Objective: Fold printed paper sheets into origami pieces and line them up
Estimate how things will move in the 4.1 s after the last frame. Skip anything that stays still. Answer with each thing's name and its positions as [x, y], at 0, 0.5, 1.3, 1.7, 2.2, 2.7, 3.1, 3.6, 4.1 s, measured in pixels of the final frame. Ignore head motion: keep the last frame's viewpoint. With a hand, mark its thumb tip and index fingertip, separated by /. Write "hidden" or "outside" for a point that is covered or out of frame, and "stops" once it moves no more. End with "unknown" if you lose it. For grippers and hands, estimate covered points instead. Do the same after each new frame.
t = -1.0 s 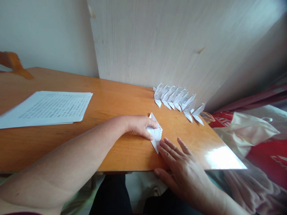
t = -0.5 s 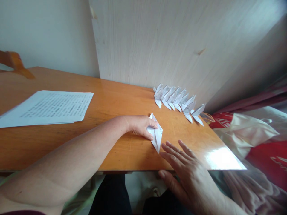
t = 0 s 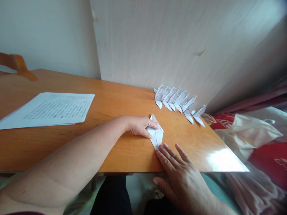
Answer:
partly folded printed origami paper: [157, 134] [156, 133] [155, 133] [157, 133] [160, 133] [162, 131] [158, 131] [159, 136] [158, 137]
left hand: [150, 139]/[159, 130] [149, 135]/[160, 127] [149, 129]/[158, 129] [156, 124]/[156, 126] [161, 146]/[158, 134] [151, 137]/[158, 140] [148, 126]/[150, 129] [155, 131]/[159, 129] [156, 131]/[158, 128]
right hand: [158, 179]/[156, 152] [157, 179]/[156, 152] [158, 179]/[156, 152] [155, 177]/[155, 152] [149, 177]/[149, 158] [172, 133]/[166, 126] [165, 148]/[163, 139] [171, 144]/[166, 142] [162, 133]/[164, 136]

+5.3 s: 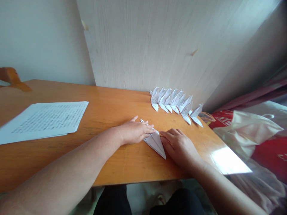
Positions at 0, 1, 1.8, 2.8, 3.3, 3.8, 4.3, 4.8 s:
partly folded printed origami paper: [154, 142] [151, 136] [159, 154] [157, 142] [159, 144] [159, 145] [160, 144] [163, 142]
left hand: [150, 135]/[157, 133] [144, 128]/[151, 127] [145, 127]/[152, 125] [148, 137]/[153, 131] [151, 143]/[153, 144] [156, 150]/[153, 142] [157, 143]/[153, 139] [154, 140]/[155, 144]
right hand: [164, 138]/[159, 136] [158, 168]/[152, 148] [188, 185]/[173, 172] [185, 143]/[182, 137] [175, 147]/[169, 143] [162, 140]/[159, 133] [163, 133]/[156, 126] [171, 135]/[165, 131]

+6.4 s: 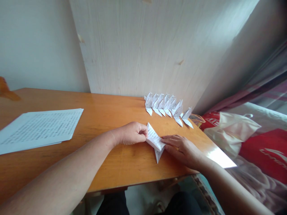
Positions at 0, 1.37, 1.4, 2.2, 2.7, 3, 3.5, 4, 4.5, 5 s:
left hand: [143, 139]/[145, 141] [146, 137]/[148, 136] [146, 136]/[147, 136] [143, 134]/[149, 132] [143, 136]/[144, 130] [149, 128]/[145, 131] [146, 132]/[147, 134] [147, 134]/[147, 135] stops
right hand: [166, 146]/[160, 142] [165, 140]/[164, 144] [165, 140]/[164, 143] [159, 135]/[163, 139] [157, 134]/[160, 138] [157, 135]/[161, 139] [157, 135]/[162, 140] [157, 135]/[161, 139] [155, 135]/[160, 140] [168, 139]/[169, 143]

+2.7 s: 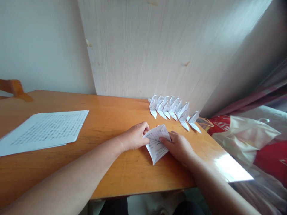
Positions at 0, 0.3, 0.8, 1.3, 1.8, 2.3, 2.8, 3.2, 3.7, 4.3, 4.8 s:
left hand: [147, 140]/[149, 134] [154, 132]/[149, 134] [150, 135]/[151, 138] [151, 138]/[152, 139] [153, 138]/[150, 138] [153, 138]/[151, 139] [152, 138]/[152, 139] [152, 138]/[151, 139] [150, 138]/[152, 133] [155, 137]/[155, 138] [156, 139]/[157, 140]
right hand: [162, 138]/[165, 142] [162, 139]/[166, 144] [162, 139]/[167, 144] [162, 139]/[166, 144] [160, 139]/[165, 145] [174, 144]/[176, 149] [172, 146]/[170, 148] [170, 144]/[168, 146] [167, 141]/[167, 144] [168, 133]/[168, 140] [168, 133]/[170, 138]

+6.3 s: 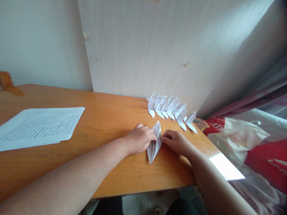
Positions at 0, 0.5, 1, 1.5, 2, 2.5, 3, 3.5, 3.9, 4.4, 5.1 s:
partly folded printed origami paper: [155, 143] [155, 143] [155, 142] [157, 136] stops
left hand: [152, 141]/[154, 144] [150, 142]/[159, 144] [157, 155]/[157, 148] [145, 142]/[154, 138] [154, 140]/[150, 140] [154, 141]/[150, 138] [152, 141]/[150, 139] [152, 140]/[150, 139] [152, 140]/[149, 139] [149, 139]/[153, 137] [149, 138]/[152, 139]
right hand: [162, 138]/[163, 142] [163, 135]/[165, 140] [166, 133]/[157, 125] [167, 135]/[167, 138] [169, 141]/[164, 138] [165, 143]/[161, 141] [165, 140]/[160, 139] [165, 140]/[164, 139] [165, 140]/[163, 140] [163, 132]/[163, 131] [165, 134]/[163, 129]

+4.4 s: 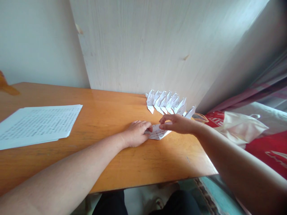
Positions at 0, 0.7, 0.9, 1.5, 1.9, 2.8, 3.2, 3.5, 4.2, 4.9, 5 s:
partly folded printed origami paper: [157, 132] [157, 132] [155, 132] [151, 133] [155, 132] [156, 137] [157, 134] [156, 131] [154, 129] stops
left hand: [148, 134]/[152, 132] [148, 134]/[151, 134] [148, 135]/[152, 135] [147, 132]/[150, 130] [143, 132]/[149, 133] [145, 134]/[148, 138] [151, 137]/[152, 132] [150, 132]/[152, 131] [150, 127]/[151, 126] stops
right hand: [161, 127]/[162, 126] [164, 129]/[162, 125] [162, 131]/[156, 125] [159, 137]/[153, 133] [164, 130]/[160, 128] [168, 138]/[163, 136] [166, 130]/[164, 130] [163, 131]/[162, 129] [159, 129]/[157, 127] [159, 127]/[159, 128] [159, 128]/[159, 129]

